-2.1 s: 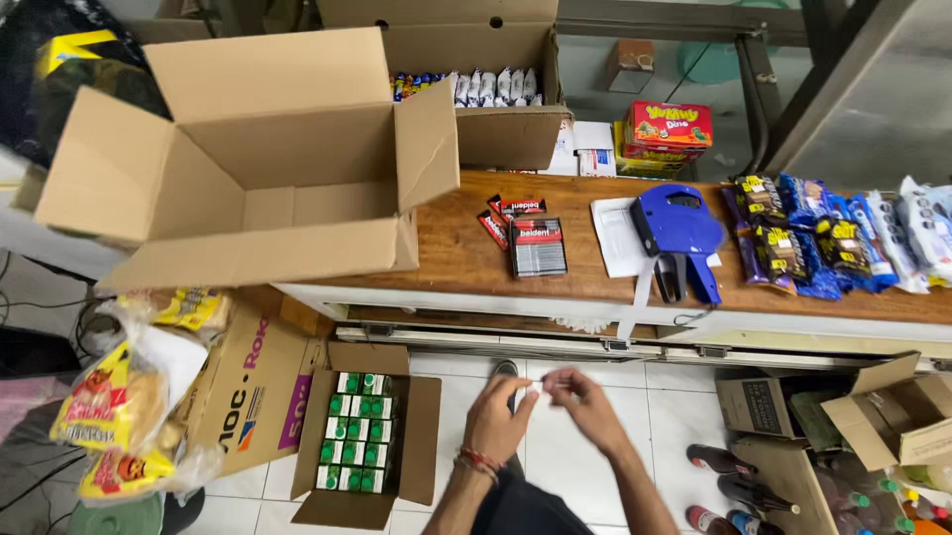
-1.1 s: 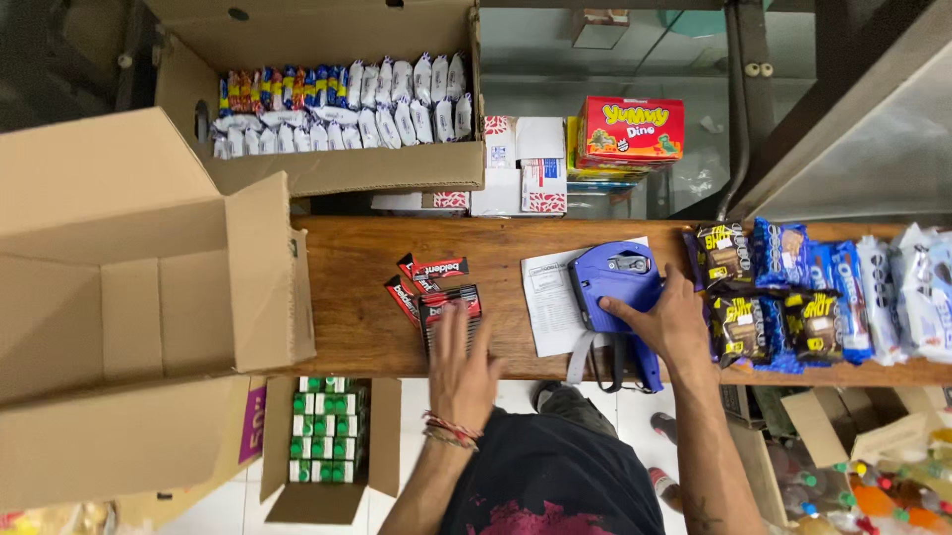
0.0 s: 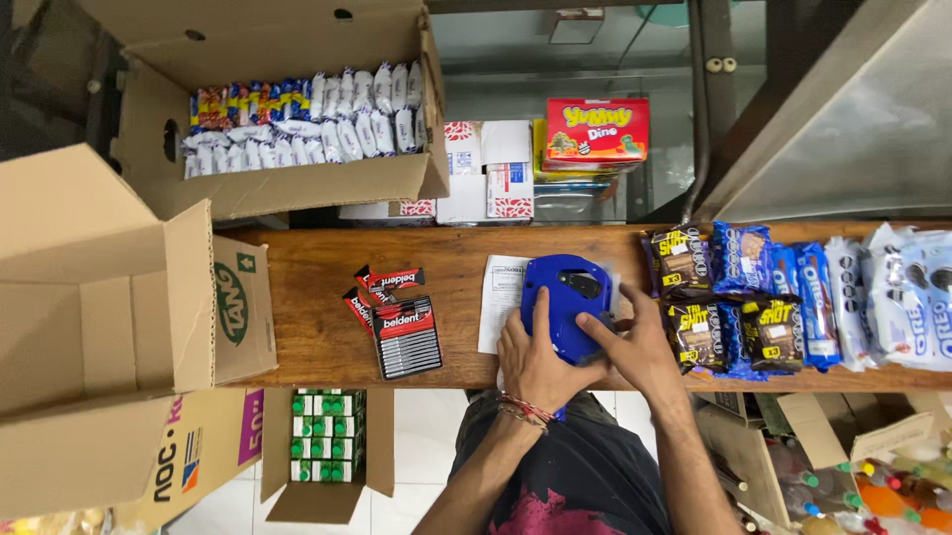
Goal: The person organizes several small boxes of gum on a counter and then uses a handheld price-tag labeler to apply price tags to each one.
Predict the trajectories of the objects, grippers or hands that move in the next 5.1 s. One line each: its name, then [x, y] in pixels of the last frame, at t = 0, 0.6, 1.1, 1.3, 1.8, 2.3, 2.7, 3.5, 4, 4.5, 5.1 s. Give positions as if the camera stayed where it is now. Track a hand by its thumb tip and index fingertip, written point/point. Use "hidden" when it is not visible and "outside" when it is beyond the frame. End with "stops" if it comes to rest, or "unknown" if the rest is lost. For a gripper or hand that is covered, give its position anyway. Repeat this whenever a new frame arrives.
blue price-tag labeler: [567, 308] [541, 337] [488, 327] [482, 323] [473, 345] [468, 343] [465, 336] [458, 336] [456, 338] [468, 339] [461, 340]
left hand: [606, 365]/[540, 287] [542, 402]/[514, 290] [510, 400]/[476, 274] [502, 387]/[471, 266] [501, 412]/[476, 280] [499, 422]/[461, 283] [494, 419]/[464, 279] [489, 415]/[459, 279] [491, 415]/[465, 280] [495, 416]/[467, 281] [493, 408]/[474, 284]
right hand: [579, 318]/[627, 288] [576, 306]/[563, 286] [542, 287]/[540, 272] [545, 277]/[541, 264] [531, 301]/[528, 280] [543, 299]/[539, 282] [548, 294]/[545, 276] [545, 292]/[543, 273] [547, 295]/[544, 275] [553, 300]/[553, 269] [545, 308]/[541, 289]

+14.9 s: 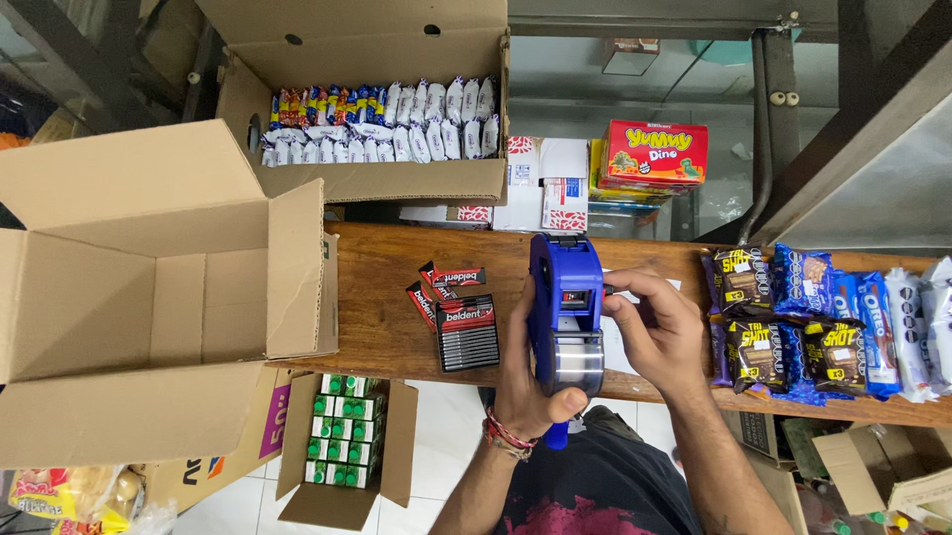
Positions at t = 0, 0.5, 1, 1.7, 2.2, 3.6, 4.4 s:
right hand: [607, 299]/[607, 281] [605, 298]/[604, 278] [606, 299]/[607, 282] [606, 300]/[607, 284] [608, 289]/[602, 295] [605, 285]/[601, 301] [604, 293]/[597, 283]

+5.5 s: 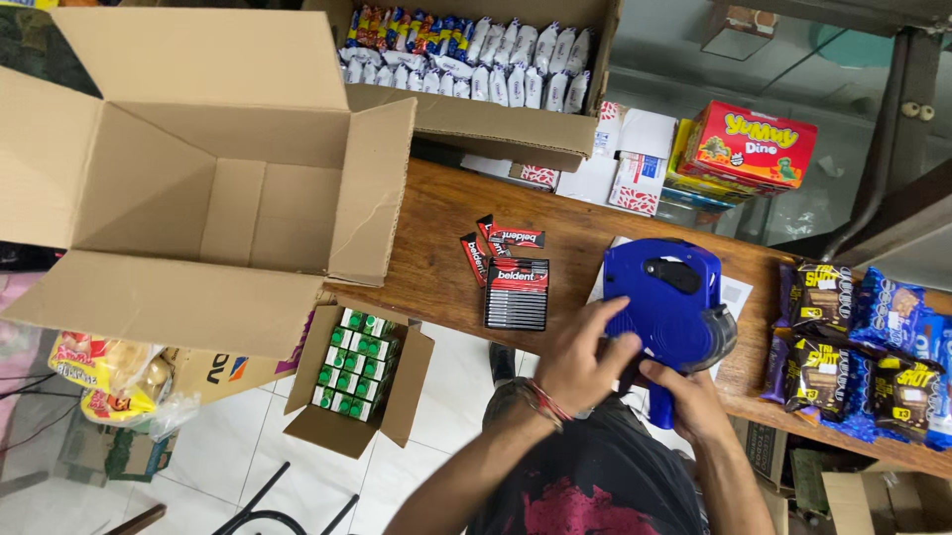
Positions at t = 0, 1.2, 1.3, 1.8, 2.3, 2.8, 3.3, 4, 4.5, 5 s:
blue price-tag labeler: [665, 305] [703, 359] [686, 352] [666, 332] [692, 372] [710, 394] [682, 373] [647, 331] [656, 337] [664, 349]
small red Beldent gum pack: [518, 238] [606, 255] [616, 253] [629, 264] [641, 269] [661, 288] stops
small red Beldent gum pack: [491, 235] [491, 235] [491, 235] [491, 235] [491, 235] [491, 235] [491, 235] [491, 229] [490, 223] [547, 230]
left hand: [624, 332]/[616, 293] [592, 253]/[583, 248] [601, 258]/[590, 253] [609, 263]/[598, 269] [617, 272]/[604, 275] [653, 285]/[636, 275] [557, 266]/[557, 261] [499, 227]/[477, 209] [503, 233]/[481, 200] [533, 228]/[534, 214]
right hand: [641, 366]/[642, 338] [660, 403]/[659, 378] [643, 401]/[652, 376] [633, 381]/[657, 351] [663, 418]/[671, 413] [675, 436]/[676, 421] [654, 422]/[650, 406] [618, 380]/[619, 368] [601, 380]/[624, 354] [617, 396]/[642, 377]

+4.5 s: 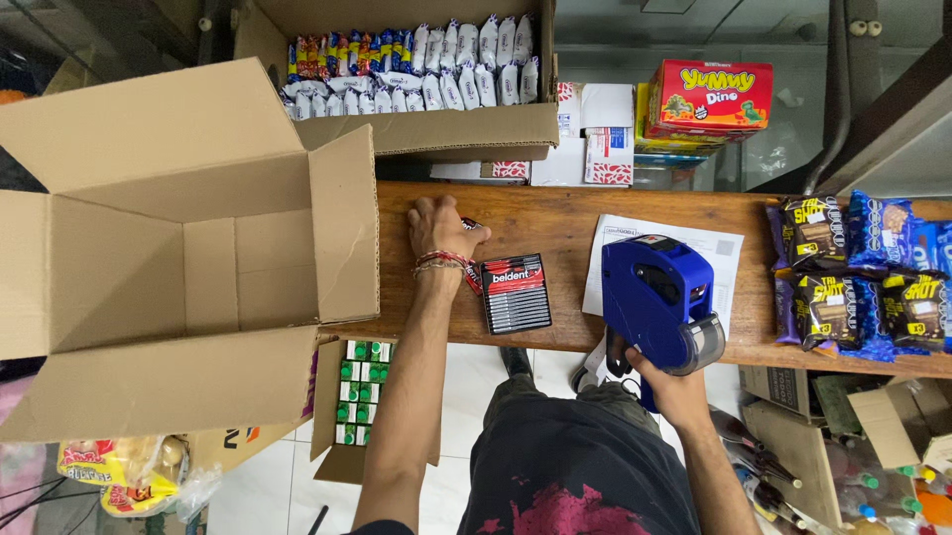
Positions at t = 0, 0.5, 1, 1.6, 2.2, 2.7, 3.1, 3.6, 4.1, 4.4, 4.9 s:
blue price-tag labeler: [659, 302] [670, 312] [679, 292] [678, 293] [727, 334] [749, 348] [745, 348] [716, 334] [682, 310] [674, 314] [686, 312]
small red Beldent gum pack: [652, 251] [652, 251] [652, 251] [652, 251] [652, 251] [652, 251] [678, 250] [678, 234] stops
small red Beldent gum pack: [472, 226] [529, 221] [629, 221] [644, 229] [653, 247] [667, 281] [678, 268] [693, 253] stops
small red Beldent gum pack: [473, 278] [473, 278] [473, 278] [473, 278] [473, 278] [473, 278] [473, 278] [473, 278] [463, 270] [454, 270] [548, 244]
left hand: [487, 233]/[457, 205] [515, 223]/[513, 208] [615, 216]/[615, 202] [615, 235]/[612, 206] [614, 248]/[618, 239] [647, 279]/[627, 264] [658, 279]/[653, 245] [568, 277]/[575, 255] [454, 280]/[471, 251] [459, 286]/[438, 275] [529, 256]/[528, 234]
right hand: [615, 356]/[632, 326] [634, 368]/[654, 343] [652, 340]/[668, 314] [657, 342]/[674, 314] [701, 382]/[712, 371] [720, 396]/[732, 389] [719, 395]/[725, 385] [697, 386]/[698, 372] [668, 365]/[671, 352] [653, 365]/[649, 357] [664, 365]/[670, 354]

